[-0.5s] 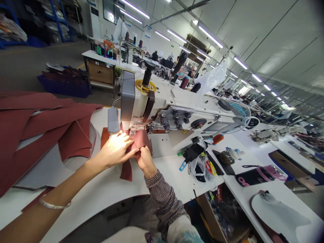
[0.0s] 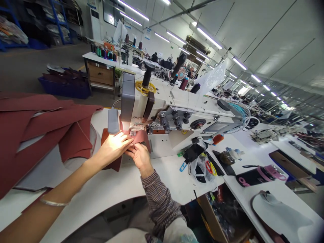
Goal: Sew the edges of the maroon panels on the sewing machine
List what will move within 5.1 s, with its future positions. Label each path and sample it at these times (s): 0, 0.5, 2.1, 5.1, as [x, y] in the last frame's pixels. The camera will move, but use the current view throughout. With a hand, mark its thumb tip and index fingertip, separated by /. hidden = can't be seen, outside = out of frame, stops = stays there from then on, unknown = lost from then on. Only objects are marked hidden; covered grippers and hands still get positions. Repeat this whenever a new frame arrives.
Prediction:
maroon panel with grey backing: [136, 140] [130, 139] [121, 135] hidden
left hand: [130, 143]/[133, 141] [128, 141]/[132, 138] [127, 134]/[130, 133] unknown
right hand: [134, 144]/[134, 143] [146, 135]/[145, 136] unknown

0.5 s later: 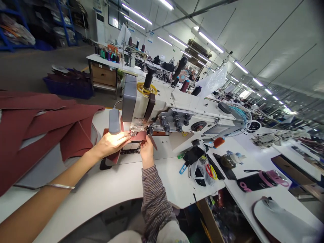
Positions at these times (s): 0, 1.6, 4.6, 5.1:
maroon panel with grey backing: [131, 139] [121, 135] hidden [120, 144]
left hand: [128, 141]/[132, 138] [128, 134]/[130, 133] unknown

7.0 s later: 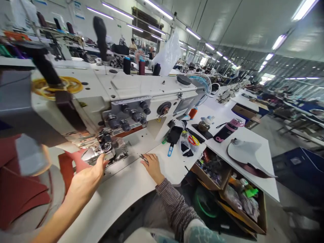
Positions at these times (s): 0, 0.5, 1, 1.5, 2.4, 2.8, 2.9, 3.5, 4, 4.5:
metal thread snips: [144, 159] [151, 161] stops
small black screwdriver: hidden hidden hidden [142, 189] [143, 204] [144, 194] [139, 191] [168, 191] [168, 161] hidden
small metal bobbin: [105, 161] [155, 207] [150, 198] [142, 201] [151, 218] [156, 207] [154, 205] [158, 180] [160, 163] [160, 163]
left hand: [104, 165]/[102, 157] [152, 210]/[152, 206] [147, 201]/[145, 197] [139, 189]/[143, 189] [146, 200]/[148, 200] [145, 189]/[147, 197] [145, 188]/[143, 199] [178, 189]/[174, 190] [140, 166]/[138, 158] [180, 156]/[178, 151]
right hand: [142, 159]/[143, 155] [181, 154]/[182, 147] [181, 152]/[181, 153] [148, 194]/[150, 196] [149, 197]/[150, 201] [194, 208]/[197, 219] unknown

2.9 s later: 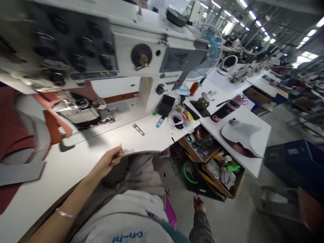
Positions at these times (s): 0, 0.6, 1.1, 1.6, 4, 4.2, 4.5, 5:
small black screwdriver: [119, 150] [151, 155] [157, 131] hidden [156, 127] stops
clear plastic bag: [179, 118] [179, 118] [179, 118] [181, 120] hidden [212, 140] [205, 143] [205, 143]
small metal bobbin: [117, 155] [125, 134] [131, 120] [131, 120] [131, 120] hidden hidden hidden
left hand: [123, 147]/[121, 155] [158, 153]/[155, 155] [123, 128]/[123, 122] [167, 125]/[166, 120] [140, 150]/[144, 149] [127, 135]/[129, 132] [127, 134]/[128, 134] [149, 132]/[149, 130]

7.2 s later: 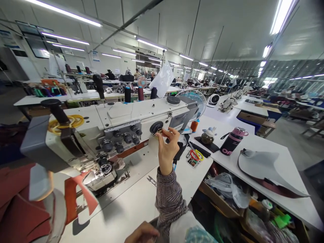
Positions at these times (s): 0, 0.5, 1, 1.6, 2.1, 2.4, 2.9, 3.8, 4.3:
right hand: [159, 133]/[168, 129] [168, 136]/[167, 133] [159, 135]/[158, 138] [159, 133]/[158, 135] [160, 133]/[159, 136] [162, 128]/[159, 128] [155, 140]/[154, 138] [117, 191]/[109, 186] [116, 177]/[111, 178]

